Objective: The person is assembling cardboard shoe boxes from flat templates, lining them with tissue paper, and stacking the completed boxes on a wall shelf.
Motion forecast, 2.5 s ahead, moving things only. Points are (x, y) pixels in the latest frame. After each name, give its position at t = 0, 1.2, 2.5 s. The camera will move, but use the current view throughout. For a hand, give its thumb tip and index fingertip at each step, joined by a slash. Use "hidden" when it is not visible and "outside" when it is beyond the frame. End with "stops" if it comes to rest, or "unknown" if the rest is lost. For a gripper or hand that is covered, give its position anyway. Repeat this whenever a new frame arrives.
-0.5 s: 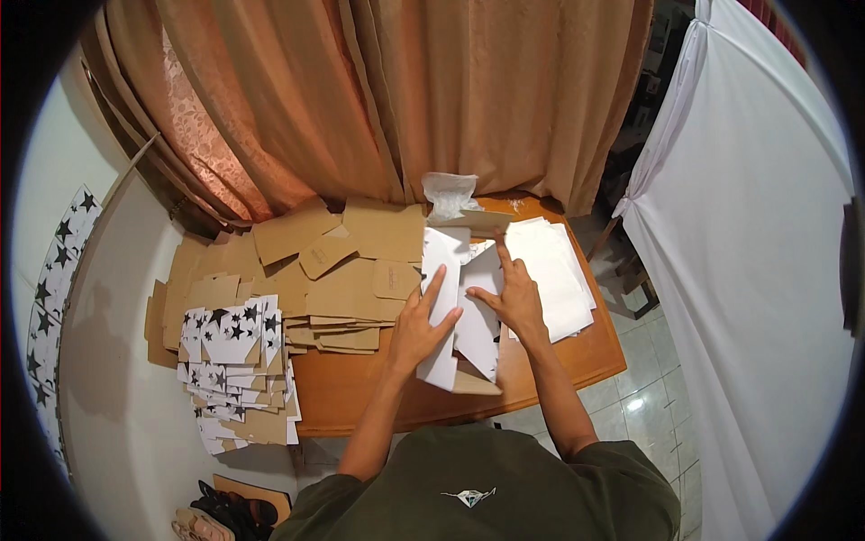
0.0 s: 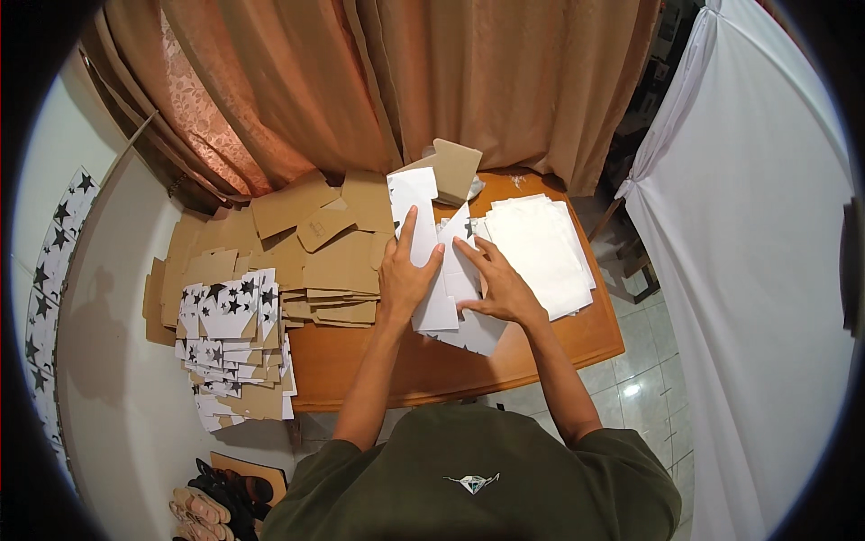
left hand: (441, 249)/(414, 208) (449, 277)/(425, 224) (446, 276)/(433, 225)
right hand: (458, 313)/(459, 239) (472, 259)/(494, 215) (483, 242)/(459, 233)

